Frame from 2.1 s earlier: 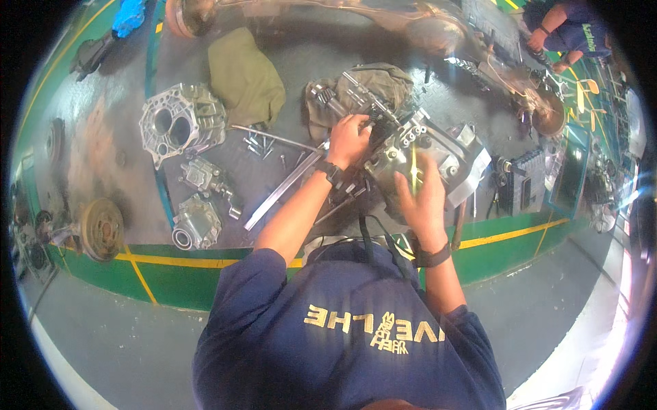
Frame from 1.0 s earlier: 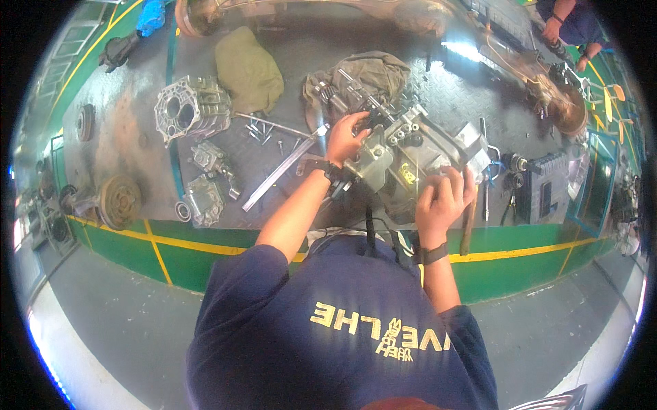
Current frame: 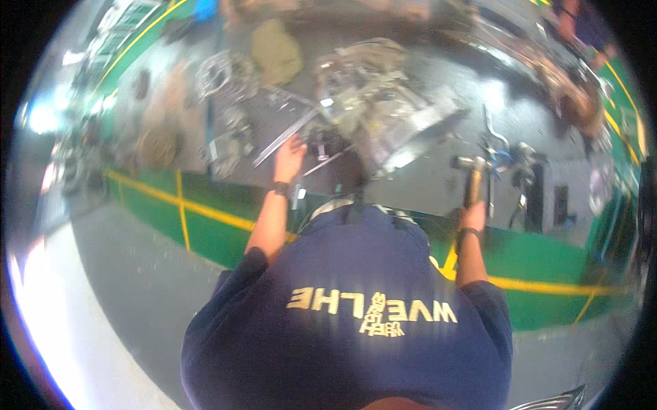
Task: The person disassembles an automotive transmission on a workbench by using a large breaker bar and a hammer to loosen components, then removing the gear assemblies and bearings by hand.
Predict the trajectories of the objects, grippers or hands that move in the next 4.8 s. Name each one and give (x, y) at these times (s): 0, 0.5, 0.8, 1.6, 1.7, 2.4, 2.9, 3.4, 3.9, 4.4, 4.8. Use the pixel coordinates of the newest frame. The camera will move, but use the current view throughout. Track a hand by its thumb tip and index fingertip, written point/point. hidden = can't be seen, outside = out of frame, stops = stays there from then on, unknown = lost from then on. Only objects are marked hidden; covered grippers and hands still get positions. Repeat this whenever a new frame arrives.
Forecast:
long flat steel pry bar: (282, 137) (282, 137) (282, 137) (277, 149) (269, 149) (271, 97) (256, 63) (257, 62) (271, 61) stops
wooden-handled hammer: (473, 182) (482, 198) (469, 213) (440, 199) (444, 195) hidden hidden hidden hidden hidden hidden
left hand: (303, 148)/(297, 136) (319, 166)/(316, 158) (311, 147)/(308, 142) (280, 154)/(278, 150) (276, 159)/(277, 149) (280, 119)/(302, 108) (265, 85)/(272, 78) (250, 65)/(286, 66) (268, 55)/(278, 64) (269, 50)/(275, 67) (268, 52)/(273, 67)
right hand: (462, 209)/(474, 207) (462, 214)/(459, 218) (447, 216)/(444, 227) (424, 213)/(426, 223) (428, 208)/(429, 218) (431, 231)/(436, 230) (435, 234)/(440, 234) stops

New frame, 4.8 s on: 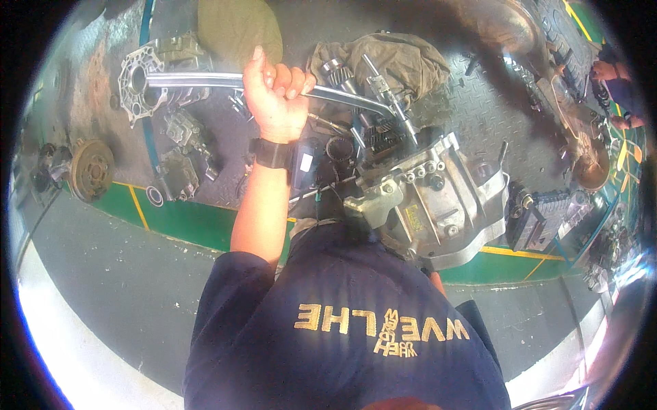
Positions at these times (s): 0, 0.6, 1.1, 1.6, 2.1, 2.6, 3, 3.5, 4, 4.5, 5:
long flat steel pry bar: (272, 84) (263, 109) (283, 172) (288, 178) (277, 151) (277, 155) (269, 141) (274, 148) (265, 180) (279, 215) (280, 220)
left hand: (255, 52)/(267, 85) (274, 75)/(290, 116) (302, 148)/(307, 169) (209, 218)/(253, 218) (186, 177)/(211, 192) (191, 175)/(207, 184) (174, 154)/(190, 172) (173, 153)/(189, 176) (182, 180)/(208, 203) (209, 228)/(237, 244) (211, 228)/(241, 242)
right hand: (423, 247)/(427, 244) (423, 245)/(428, 243) (425, 242)/(430, 239) (427, 235)/(433, 232) (425, 233)/(435, 228) (432, 235)/(439, 230) (431, 230)/(437, 224) (434, 232)/(442, 226) (432, 231)/(440, 227) (433, 226)/(441, 227) (434, 219)/(443, 219)

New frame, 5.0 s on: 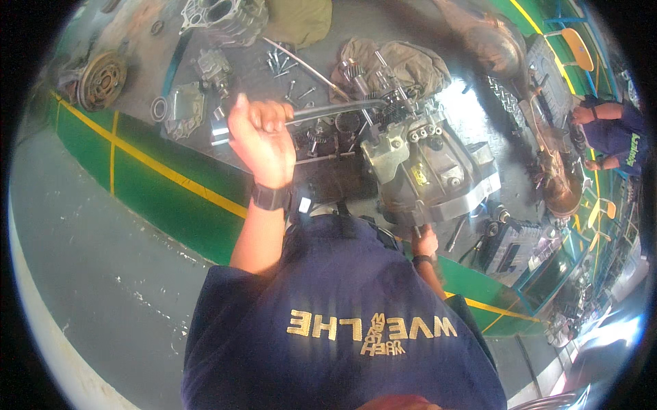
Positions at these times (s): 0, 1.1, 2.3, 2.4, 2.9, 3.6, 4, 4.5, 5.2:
long flat steel pry bar: (303, 115) (292, 127) (299, 125) (299, 125) (316, 132) (309, 114) (309, 132) (289, 142) (289, 141)
left hand: (235, 99)/(254, 128) (224, 120)/(236, 144) (227, 126)/(242, 152) (228, 126)/(244, 153) (245, 121)/(259, 153) (238, 91)/(249, 117) (256, 103)/(267, 136) (231, 137)/(246, 165) (220, 159)/(223, 186)
right hand: (412, 227)/(420, 229) (466, 193)/(455, 185) (466, 192)/(458, 185) (467, 192)/(458, 185) (464, 195)/(459, 186) (465, 193)/(457, 184) (464, 194)/(458, 189) (440, 100)/(440, 96) (409, 102)/(400, 108)

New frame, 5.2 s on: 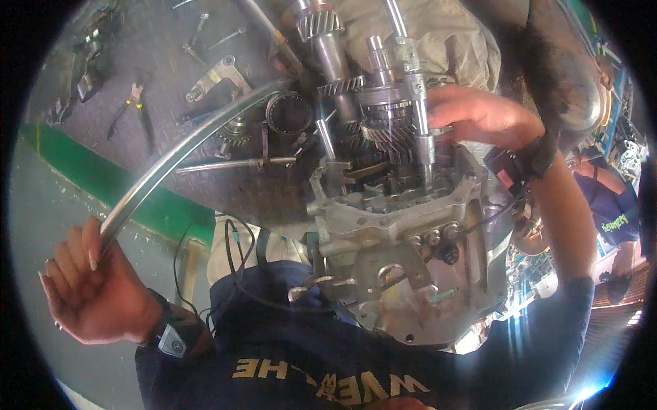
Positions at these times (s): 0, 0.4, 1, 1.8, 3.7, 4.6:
long flat steel pry bar: (169, 159) (170, 160) (190, 175) (225, 188) hidden (282, 248)
left hand: (51, 279)/(76, 300) (49, 270)/(73, 296) (43, 294)/(64, 312) (38, 281)/(65, 304) unknown
right hand: (433, 121)/(404, 115) (419, 122)/(402, 117) (410, 123)/(393, 116) (409, 120)/(393, 113) (409, 120)/(389, 116) (409, 112)/(390, 110)

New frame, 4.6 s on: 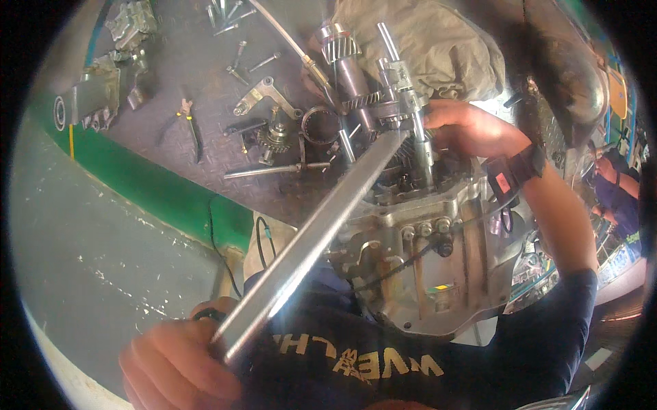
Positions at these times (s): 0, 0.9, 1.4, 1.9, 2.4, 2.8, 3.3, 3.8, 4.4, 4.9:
long flat steel pry bar: (313, 238) (344, 296) (390, 372) (381, 328) (441, 316) (538, 261) (596, 173) (558, 111) (545, 134) (535, 127)
left hand: (178, 375)/(190, 381) (419, 227)/(408, 103) (338, 222)/(350, 182) (388, 257)/(389, 242) (381, 245)/(376, 242) (363, 238)/(364, 234) (372, 249)/(363, 245) (346, 257)/(347, 248) (333, 261)/(318, 250) (346, 271)/(318, 254)

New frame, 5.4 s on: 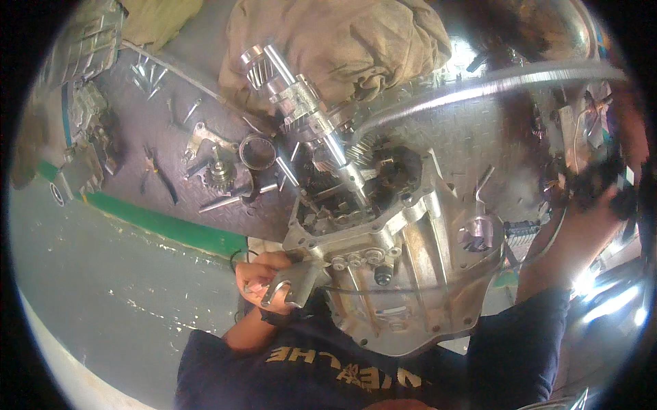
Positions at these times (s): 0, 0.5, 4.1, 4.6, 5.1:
long flat steel pry bar: (493, 85) (525, 146) hidden hidden hidden
transmission housing with gear shafts: (390, 256) (395, 265) (415, 265) stops
left hand: (294, 288)/(266, 274) (261, 281)/(272, 265) (287, 210)/(314, 166) (340, 209)/(336, 155) (341, 224)/(350, 156)
right hand: (622, 99)/(624, 123) (621, 323)/(606, 314) unknown

